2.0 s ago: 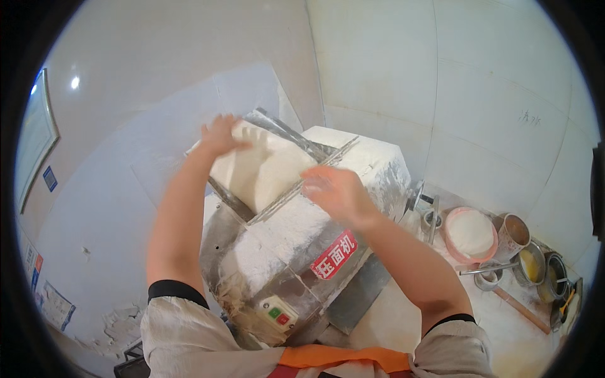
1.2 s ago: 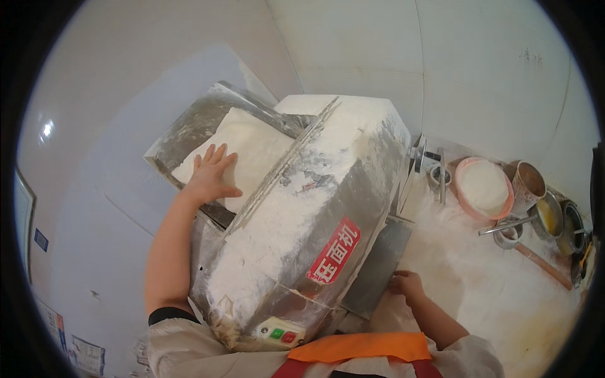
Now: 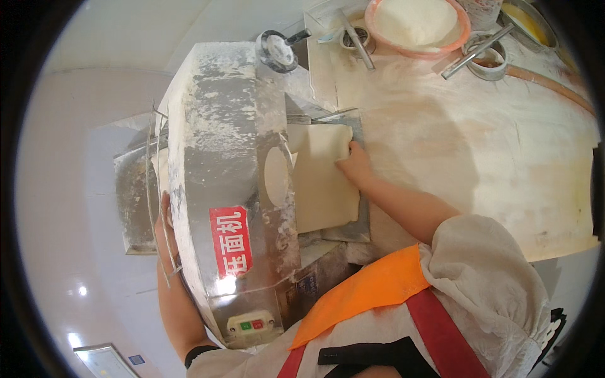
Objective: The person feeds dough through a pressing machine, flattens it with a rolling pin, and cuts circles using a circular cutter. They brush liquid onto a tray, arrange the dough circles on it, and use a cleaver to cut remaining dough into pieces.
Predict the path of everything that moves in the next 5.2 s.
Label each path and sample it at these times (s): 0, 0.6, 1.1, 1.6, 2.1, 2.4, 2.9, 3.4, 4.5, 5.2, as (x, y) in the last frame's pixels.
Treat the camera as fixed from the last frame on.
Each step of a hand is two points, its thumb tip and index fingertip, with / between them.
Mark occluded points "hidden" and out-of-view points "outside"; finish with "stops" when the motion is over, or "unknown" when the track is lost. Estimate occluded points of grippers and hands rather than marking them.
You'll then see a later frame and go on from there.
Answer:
large dough sheet: (320, 178) (323, 171) (364, 159) (402, 135) (429, 153) (426, 156) (470, 155) (465, 164) stops
long wooden rolling pin: (553, 86) (553, 86) (553, 86) (553, 86) (553, 86) (553, 86) (553, 86) (553, 86) (561, 161) (540, 179)
left hand: (172, 209)/(163, 193) (377, 218)/(341, 189) (483, 171)/(476, 168) (398, 205)/(418, 193) (334, 209)/(339, 200) (360, 207)/(363, 203) (456, 213)/(458, 209) (293, 277)/(288, 282) (452, 246)/(429, 230) (465, 69)/(452, 51)
right hand: (337, 160)/(346, 148) (401, 158)/(404, 146) (477, 130)/(464, 125) (479, 106)/(467, 102) (528, 145)/(523, 138) (539, 148)/(534, 138) (588, 148)/(586, 138) (566, 153)/(575, 135) (589, 177)/(585, 158) (552, 186)/(554, 166)

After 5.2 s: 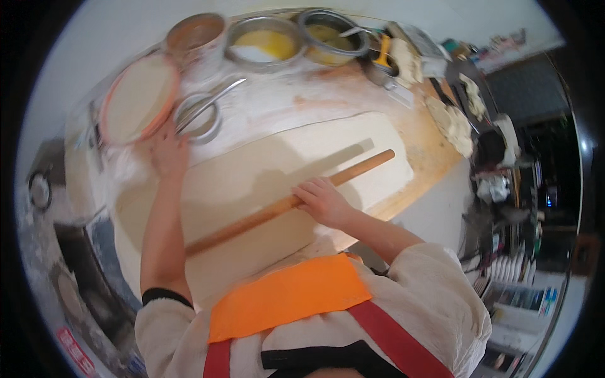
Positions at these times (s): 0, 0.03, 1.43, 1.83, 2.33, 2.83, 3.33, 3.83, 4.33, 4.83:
long wooden rolling pin: (288, 203) (293, 210) (270, 85) stops
metal ring cutter with bar handle: (199, 115) (199, 115) (380, 157) (338, 149) (322, 173) (288, 201) (242, 178) (174, 169) (191, 265) (126, 220)
left hand: (183, 137)/(171, 124) (183, 138)/(173, 127) (361, 163)/(354, 166) (319, 161)/(309, 159) (306, 190)/(298, 194) (270, 219)/(265, 217) (230, 199)/(227, 200) (170, 202)/(162, 204) (185, 271)/(183, 268) (135, 247)/(134, 244)
right hand: (301, 204)/(297, 187) (312, 206)/(310, 187) (390, 147)/(377, 129) (359, 128)/(344, 111) (337, 153)/(315, 139) (305, 184)/(280, 169) (249, 152)/(225, 146) (199, 155)/(170, 138) (193, 231)/(174, 226) (131, 197)/(110, 200)

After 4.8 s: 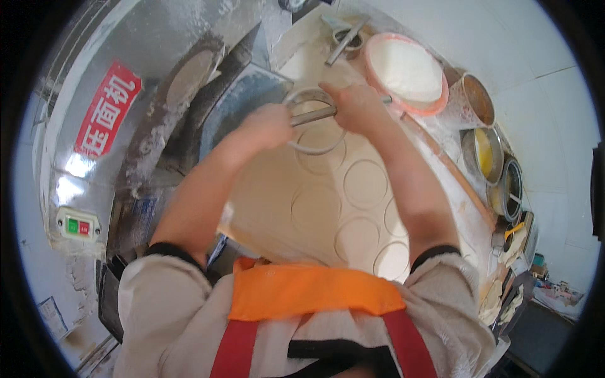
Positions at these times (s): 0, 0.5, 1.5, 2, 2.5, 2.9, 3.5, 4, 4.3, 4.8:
large dough sheet: (345, 203) (345, 203) (468, 296) (464, 299) (471, 313) stops
metal ring cutter with bar handle: (313, 120) (379, 137) (429, 155) stops
round dough disc: hidden hidden (414, 273) (414, 273) (411, 281) (360, 364) outside outside stops
round dough disc: hidden hidden (435, 285) (435, 285) (435, 285) (435, 263) (386, 373) outside outside outside
left hand: (288, 142)/(284, 137) (228, 152)/(216, 132) (347, 255)/(355, 237) (370, 243)/(370, 222) (420, 285)/(422, 276) (437, 264)/(448, 254) (398, 369)/(396, 366) outside (364, 355)/(363, 353) (451, 265)/(456, 249)
right hand: (340, 117)/(321, 93) (390, 154)/(402, 131) (514, 355)/(517, 346) (426, 300)/(436, 294) (429, 322)/(431, 317) (364, 371)/(364, 368) outside outside outside outside

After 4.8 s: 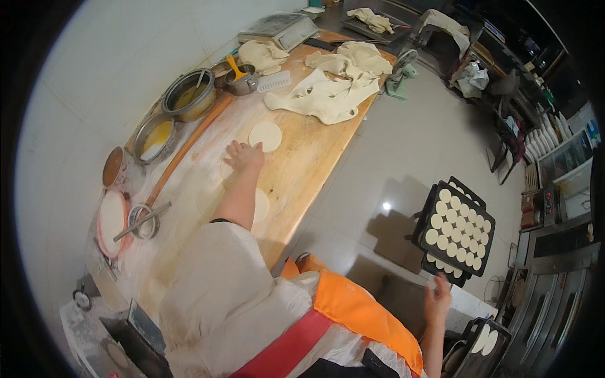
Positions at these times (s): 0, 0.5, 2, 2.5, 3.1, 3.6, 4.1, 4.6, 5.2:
round dough disc: (265, 137) (343, 197) (496, 349) stops
round dough disc: (230, 170) (230, 170) (485, 373) stops
round dough disc: hidden hidden hidden (215, 245) (288, 280) (468, 352) (473, 372) stops
round dough disc: (256, 205) (256, 205) (256, 205) (256, 205) (256, 205) (236, 183) (471, 362) (467, 369) (465, 371)
left hand: (260, 147)/(245, 144) (321, 183)/(321, 172) (440, 273)/(441, 264) (218, 245)/(211, 238) (273, 269)/(274, 257) (236, 174)/(234, 172) (473, 345)/(478, 333) (305, 268)/(301, 255) (193, 296)/(188, 293)
right hand: (430, 288)/(436, 281) (355, 233)/(362, 219) (475, 368)/(482, 369) (475, 329)/(484, 324) (290, 293)/(292, 278) (465, 358)/(475, 353) (469, 369)/(478, 357) (456, 366)/(458, 359) (325, 315)/(325, 302)

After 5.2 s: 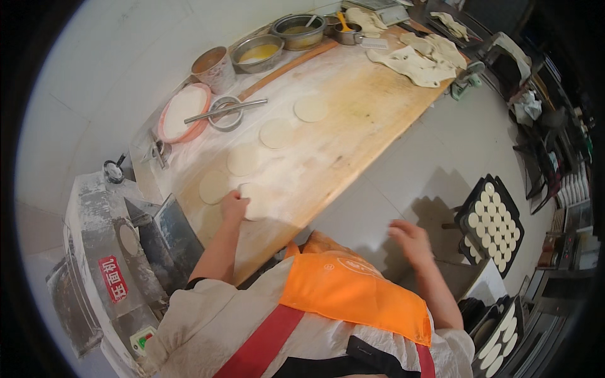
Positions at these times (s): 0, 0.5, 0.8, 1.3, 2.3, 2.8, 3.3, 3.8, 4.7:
round dough disc: (255, 201) (407, 251) (486, 340) (463, 374) stops
round dough disc: (243, 159) (240, 165) (303, 223) (477, 357) hidden hidden outside stops
round dough disc: (212, 222) hidden hidden hidden (218, 222) (359, 223) (483, 367) outside outside
round dough disc: (215, 186) (215, 186) (215, 186) (215, 186) (215, 186) (284, 250) (391, 324) (469, 361) hidden
left hand: (247, 201)/(242, 198) (237, 159)/(228, 150) (244, 143)/(243, 137) (486, 320)/(491, 312) (210, 221)/(203, 223) (239, 174)/(234, 172) (290, 138)/(285, 134) (497, 341)/(495, 337) (317, 136)/(305, 126)
right hand: (395, 232)/(394, 222) (412, 249)/(413, 243) (485, 349)/(493, 345) (469, 370)/(479, 363) (421, 245)/(426, 234) (364, 226)/(365, 218) (481, 374)/(487, 373) (473, 377)/(482, 374) (488, 329)/(498, 325)

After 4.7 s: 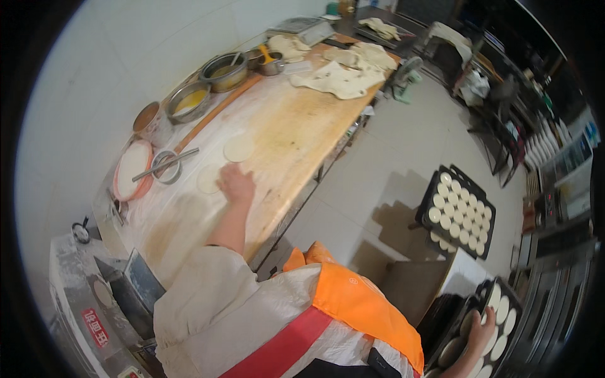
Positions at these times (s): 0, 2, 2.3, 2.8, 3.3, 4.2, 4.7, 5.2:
round dough disc: (211, 179) outside outside outside outside hidden hidden hidden
left hand: (247, 177)/(234, 170) outside outside (456, 326)/(455, 328) (408, 280)/(408, 280) (352, 211)/(352, 210) (363, 156)/(364, 156) (270, 73)/(272, 76)
right hand: (476, 318)/(487, 310) outside outside outside outside (441, 360)/(440, 359) (451, 273)/(455, 270) (419, 189)/(421, 190)

